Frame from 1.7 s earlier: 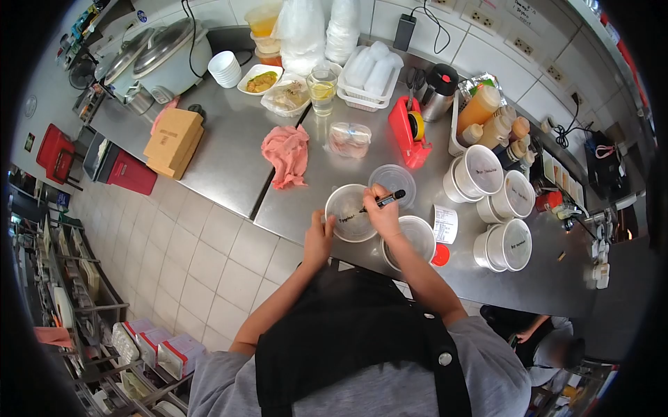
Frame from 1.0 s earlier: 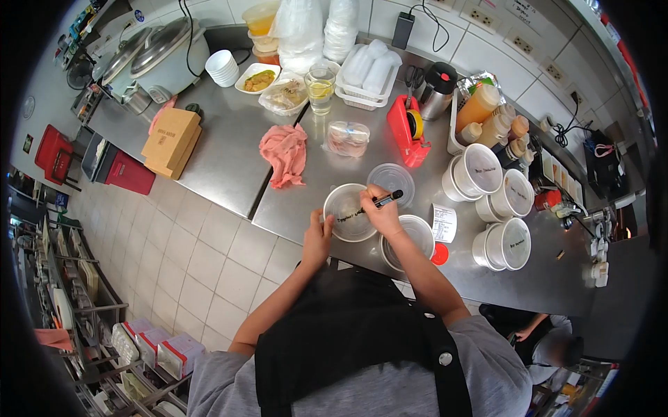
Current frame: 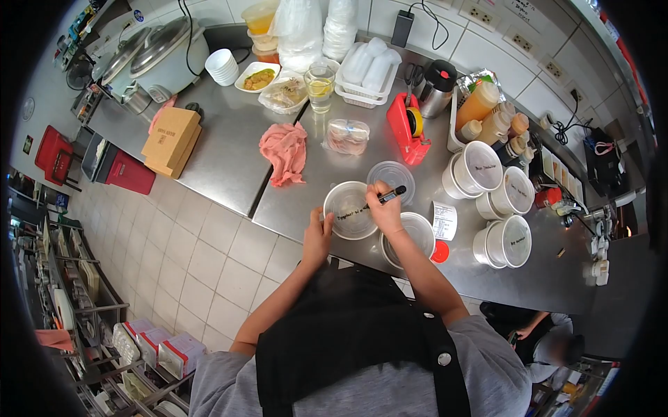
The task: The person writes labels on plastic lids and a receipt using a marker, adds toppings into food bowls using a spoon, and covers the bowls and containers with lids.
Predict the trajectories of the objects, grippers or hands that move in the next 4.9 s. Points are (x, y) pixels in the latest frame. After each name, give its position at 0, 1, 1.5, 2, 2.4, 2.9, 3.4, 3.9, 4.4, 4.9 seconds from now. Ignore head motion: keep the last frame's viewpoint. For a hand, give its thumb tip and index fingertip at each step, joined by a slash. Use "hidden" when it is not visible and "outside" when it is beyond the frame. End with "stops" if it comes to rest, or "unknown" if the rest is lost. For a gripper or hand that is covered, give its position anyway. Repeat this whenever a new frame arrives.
black marker pen: (389, 195) (393, 197) (399, 197) (394, 196) (397, 195) (411, 195) (399, 199) (402, 199) (405, 198) (427, 197)
left hand: (331, 214)/(325, 211) (331, 214)/(324, 210) (331, 214)/(324, 211) (331, 214)/(324, 210) (332, 214)/(324, 210) (348, 232)/(359, 215) (357, 244)/(372, 225) (357, 244)/(371, 225) (354, 244)/(372, 224) (359, 237)/(371, 219)
right hand: (369, 192)/(378, 199) (373, 190)/(378, 197) (379, 187)/(386, 198) (376, 187)/(386, 198) (376, 187)/(385, 197) (394, 180)/(399, 197) (382, 189)/(392, 199) (384, 189)/(394, 199) (389, 186)/(397, 199) (413, 181)/(415, 196)

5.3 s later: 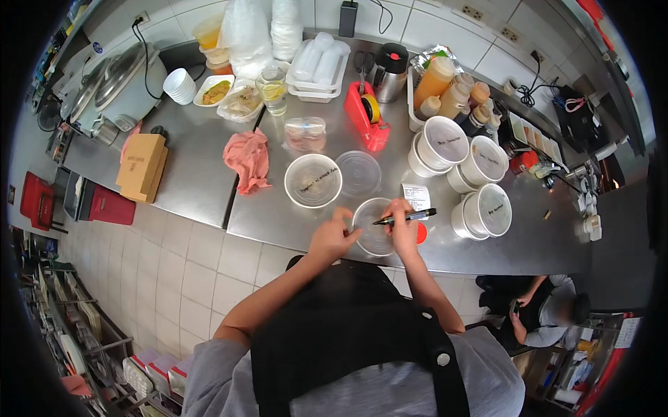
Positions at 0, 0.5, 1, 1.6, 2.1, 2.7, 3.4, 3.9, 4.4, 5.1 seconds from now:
black marker pen: (407, 217) (386, 225) (386, 225) (387, 225) (389, 226) (390, 225) (393, 224) (394, 223) (397, 222) (403, 218)
right hand: (396, 199)/(391, 216) (365, 216)/(376, 229) (365, 219)/(375, 228) (367, 216)/(378, 227) (370, 216)/(381, 226) (371, 216)/(381, 226) (376, 213)/(384, 223) (377, 210)/(387, 224) (381, 210)/(389, 223) (382, 209)/(392, 220)

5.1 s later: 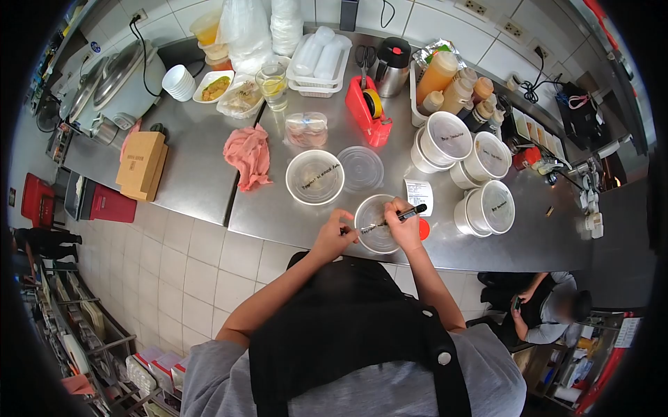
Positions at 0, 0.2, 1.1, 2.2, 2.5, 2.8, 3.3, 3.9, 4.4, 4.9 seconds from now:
black marker pen: (406, 215) (408, 214) (411, 214) (415, 214) (414, 214) (416, 214) (414, 214) (422, 214) stops
right hand: (385, 206)/(395, 217) (389, 205)/(396, 215) (391, 204)/(400, 215) (399, 201)/(404, 214) (398, 202)/(404, 214) (401, 201)/(405, 212) (397, 202)/(404, 214) (408, 198)/(411, 213) (410, 198)/(413, 211) (413, 197)/(414, 210)

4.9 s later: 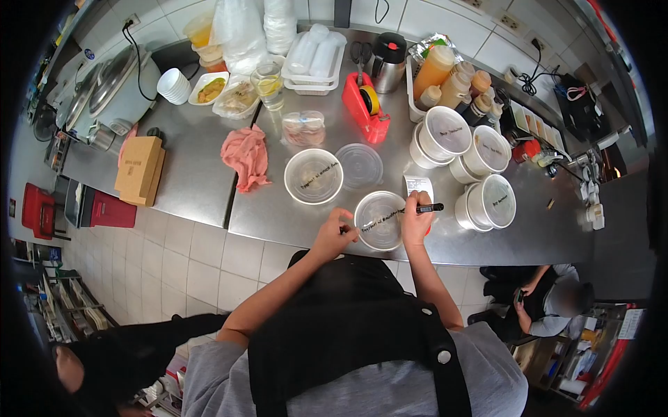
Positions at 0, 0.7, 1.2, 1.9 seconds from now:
black marker pen: (425, 208) (370, 228) (402, 211) (432, 220)
white paper bowl with clear lid: (382, 221) (386, 220) (385, 219) (400, 205)
left hand: (358, 231)/(349, 217) (329, 216)/(351, 204) (291, 177)/(280, 165) (291, 184)/(290, 189)
right hand: (413, 193)/(415, 206) (346, 215)/(347, 224) (400, 214)/(405, 200) (421, 221)/(417, 214)

